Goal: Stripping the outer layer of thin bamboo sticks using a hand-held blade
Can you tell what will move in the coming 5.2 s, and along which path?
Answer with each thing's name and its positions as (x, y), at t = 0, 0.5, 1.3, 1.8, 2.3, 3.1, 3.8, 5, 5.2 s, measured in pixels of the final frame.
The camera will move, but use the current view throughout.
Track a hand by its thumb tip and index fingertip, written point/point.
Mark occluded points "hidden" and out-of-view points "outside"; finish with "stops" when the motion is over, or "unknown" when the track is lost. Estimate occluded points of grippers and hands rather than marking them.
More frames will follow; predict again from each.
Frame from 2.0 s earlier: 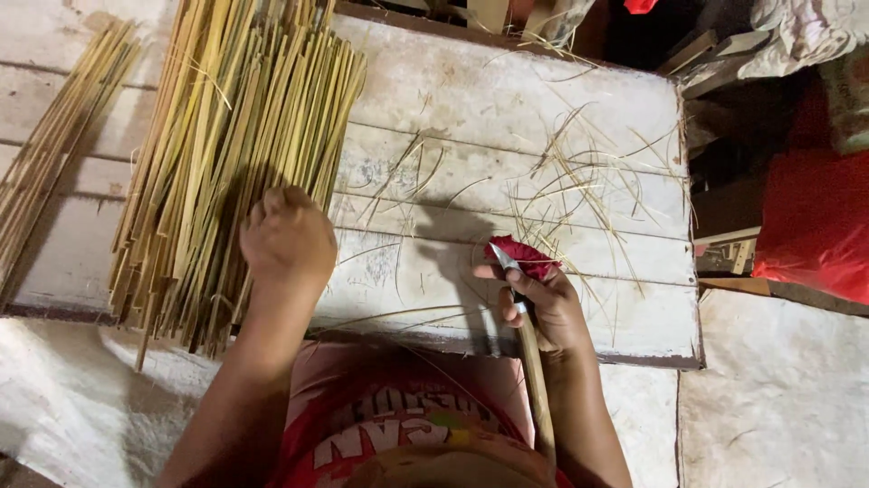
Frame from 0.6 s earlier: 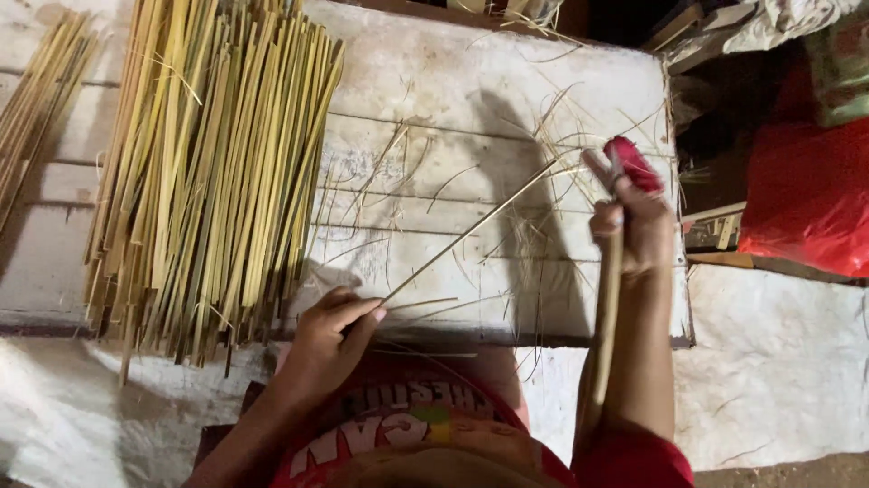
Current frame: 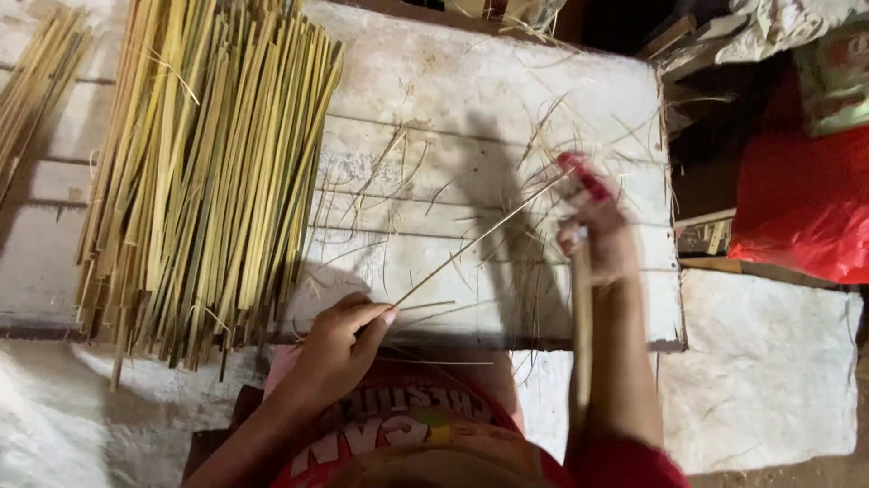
knife with long wooden handle: (582, 291) (598, 280) (562, 300) (602, 273) (563, 296) (555, 301) (503, 333) (485, 342) (538, 311)
thin bamboo stick: (471, 244) (480, 256) (454, 244) (463, 257) (463, 256) (442, 244) (437, 263) (398, 292) (386, 303)
left hand: (390, 315)/(401, 306) (388, 327)/(404, 313) (377, 322)/(397, 313) (364, 341)/(375, 328) (377, 329)/(381, 321) (367, 309)/(371, 304) (377, 311)/(378, 301) (405, 300)/(415, 285) (398, 303)/(401, 298)
right hand: (570, 194)/(563, 161) (587, 181)/(570, 176) (538, 197)/(518, 171) (607, 192)/(591, 161) (547, 213)/(531, 196) (529, 223)/(518, 191) (462, 266)/(452, 225) (445, 275)/(425, 249) (515, 226)/(499, 205)

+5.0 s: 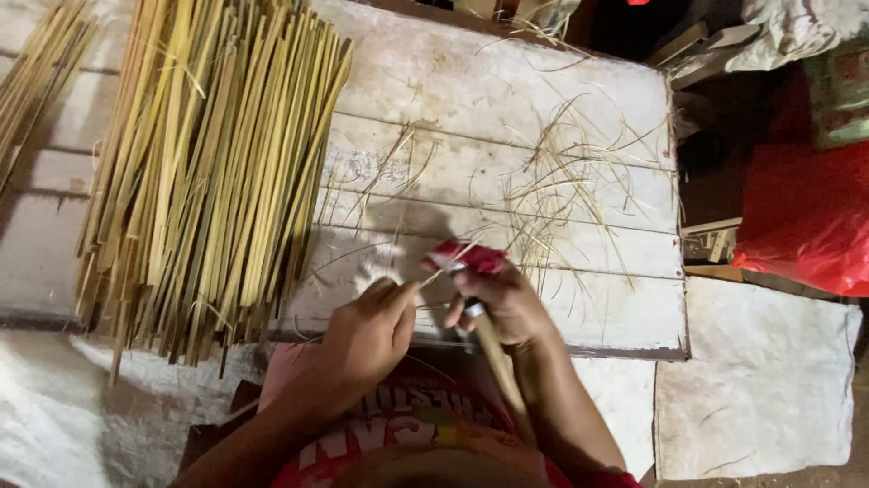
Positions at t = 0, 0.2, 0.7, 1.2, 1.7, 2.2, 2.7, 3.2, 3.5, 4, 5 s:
knife with long wooden handle: (492, 346) (547, 315) (519, 332) (557, 322) (548, 334) (554, 319) (594, 332) (510, 346) (501, 340) (496, 349) (472, 370)
thin bamboo stick: (405, 293) (392, 303) (382, 310) (419, 278) (370, 135) (452, 239) (513, 235) (432, 276) (424, 282) (426, 282) (434, 283)
left hand: (411, 300)/(421, 286) (405, 303)/(408, 298) (398, 310)/(403, 300) (419, 289)/(431, 282) (379, 188)/(387, 177) (451, 284)/(408, 223) (516, 240)/(522, 200) (404, 299)/(406, 290) (394, 308)/(399, 300) (401, 311)/(406, 303) (392, 322)/(401, 319)
right hand: (453, 277)/(433, 249) (526, 229)/(510, 207) (493, 261)/(485, 249) (554, 239)/(544, 202) (552, 261)/(534, 229) (559, 242)/(545, 230) (614, 255)/(597, 235) (479, 271)/(473, 266) (462, 264)/(454, 263) (459, 279)/(431, 261) (429, 305)/(408, 283)

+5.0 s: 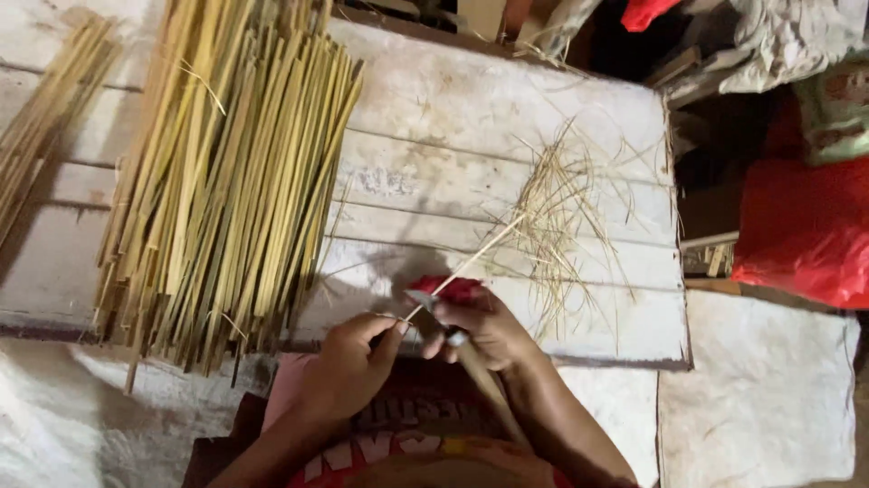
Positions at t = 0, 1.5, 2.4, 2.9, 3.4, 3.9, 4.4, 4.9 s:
knife with long wooden handle: (478, 373) (506, 353) (510, 347) (491, 359) (512, 360) (497, 356) (474, 371) (534, 342)
thin bamboo stick: (441, 287) (434, 298) (376, 326) (377, 325) (397, 338) (414, 303) (424, 293) (405, 296)
left hand: (400, 325)/(408, 323) (394, 333)/(403, 319) (399, 321)/(403, 312) (403, 317)/(407, 314) (375, 286)/(381, 284) (397, 325)/(399, 322) (402, 318)/(404, 313) (390, 319)/(390, 314)
right hand: (436, 309)/(415, 287) (475, 288)/(454, 271) (481, 272)/(462, 249) (457, 291)/(440, 271) (485, 285)/(473, 264) (457, 291)/(440, 265) (430, 317)/(408, 295) (504, 266)/(486, 222)

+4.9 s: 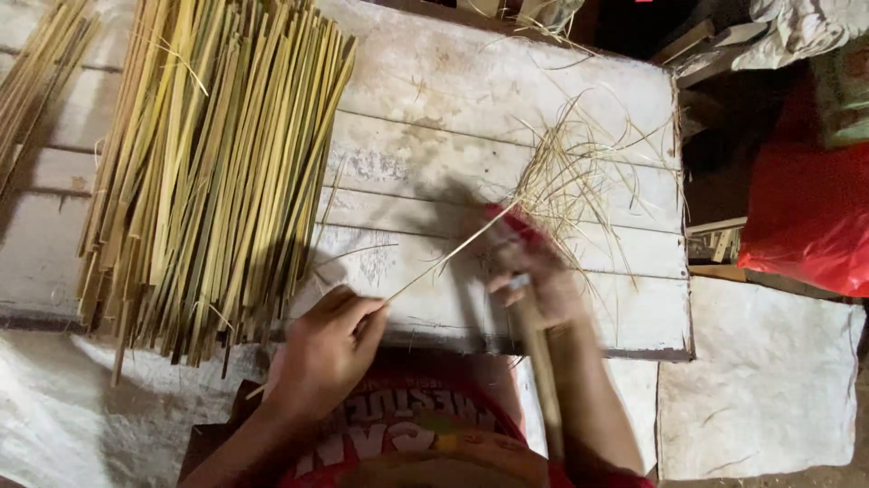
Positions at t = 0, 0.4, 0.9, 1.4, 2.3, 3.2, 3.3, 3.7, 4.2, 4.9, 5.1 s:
knife with long wooden handle: (534, 336) (510, 338) (510, 339) (506, 344) (453, 375) (569, 287) (512, 280) (266, 207) (201, 203) (477, 315) (489, 340)
thin bamboo stick: (401, 290) (392, 300) (365, 323) (362, 326) (443, 253) (419, 200) (403, 178) (47, 234) outside hidden hidden
left hand: (385, 314)/(385, 308) (376, 316)/(379, 309) (389, 316)/(394, 307) (397, 314)/(398, 310) (378, 317)/(382, 310) (296, 338)/(306, 330) (292, 324)/(297, 313) outside/(14, 316) outside (294, 234)/(286, 232) (292, 228)/(288, 231)
right hand: (504, 258)/(486, 212) (476, 269)/(451, 244) (479, 267)/(462, 242) (475, 273)/(465, 251) (395, 319)/(385, 307) (567, 206)/(557, 185) (489, 200)/(472, 166) (100, 99)/(91, 78) (28, 121)/(41, 102) (441, 236)/(426, 210) (459, 269)/(446, 240)

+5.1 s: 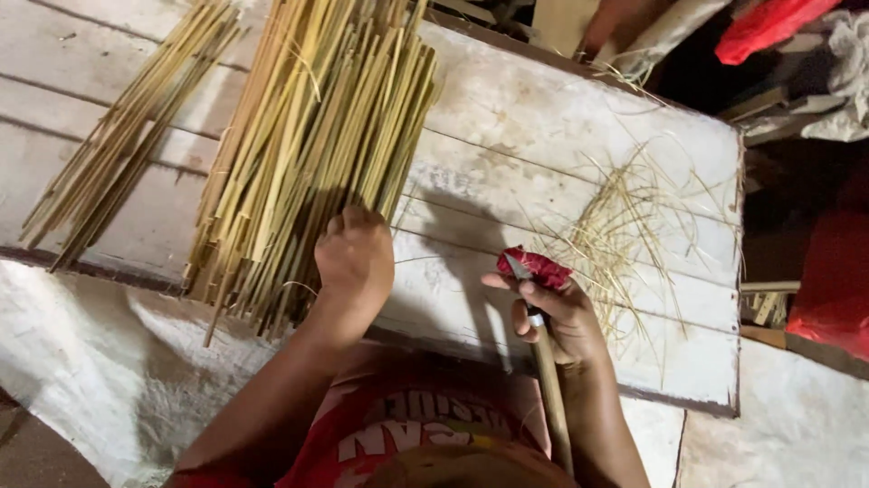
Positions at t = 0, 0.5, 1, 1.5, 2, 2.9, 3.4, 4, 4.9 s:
knife with long wooden handle: (546, 363) (554, 378) (585, 369) (601, 367) (599, 369) (573, 371) (653, 329) (653, 329) (638, 350)
thin bamboo stick: hidden (423, 130) (550, 272) (579, 268) (551, 273) (556, 261) (556, 283) (545, 281) (550, 263)
left hand: (374, 230)/(370, 232) (364, 246)/(357, 229) (465, 334)/(464, 289) (492, 335)/(491, 291) (477, 313)/(481, 305) (466, 321)/(472, 305) (463, 338)/(470, 331) (458, 334)/(465, 330) (460, 335)/(471, 311)
right hand: (524, 290)/(513, 261) (532, 306)/(520, 272) (578, 277)/(555, 271) (600, 279)/(594, 262) (591, 277)/(579, 261) (563, 272)/(558, 245) (656, 242)/(630, 224) (647, 240)/(620, 224) (639, 253)/(620, 214)

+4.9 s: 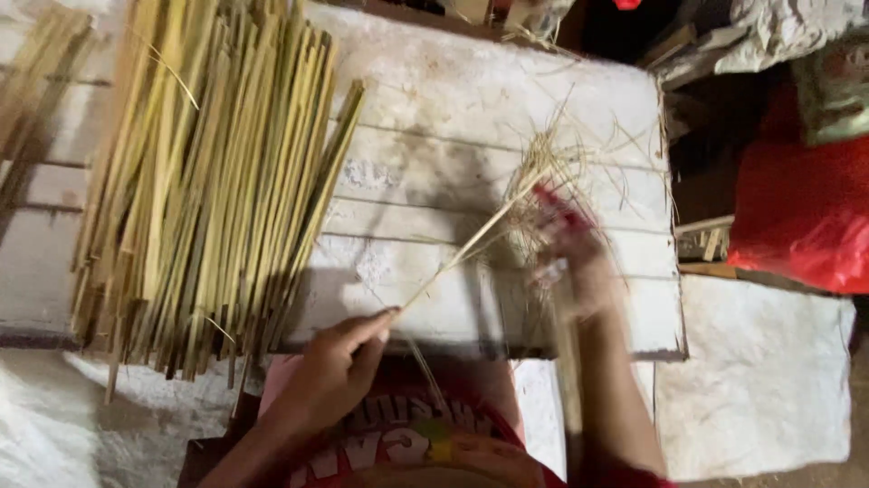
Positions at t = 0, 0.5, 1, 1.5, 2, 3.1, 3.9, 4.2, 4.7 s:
knife with long wooden handle: (563, 319) (594, 289) (597, 282) (563, 313) (483, 345) (502, 331) (510, 322) (519, 316) (524, 318)
thin bamboo stick: (468, 244) (474, 250) (477, 260) (471, 276) (456, 246) (457, 243) (458, 249) (457, 249) (465, 246)
left hand: (384, 335)/(398, 307) (382, 339)/(400, 319) (389, 342)/(407, 325) (378, 350)/(397, 338) (373, 331)/(384, 318) (367, 329)/(379, 311) (371, 329)/(373, 311) (361, 335)/(368, 320) (369, 333)/(373, 315)
right hand: (551, 221)/(530, 183) (583, 201)/(586, 164) (600, 193)/(573, 180) (533, 229)/(510, 228) (438, 281)/(429, 276) (461, 269)/(438, 249) (476, 263)/(463, 210) (485, 249)/(466, 227) (493, 249)/(470, 227)

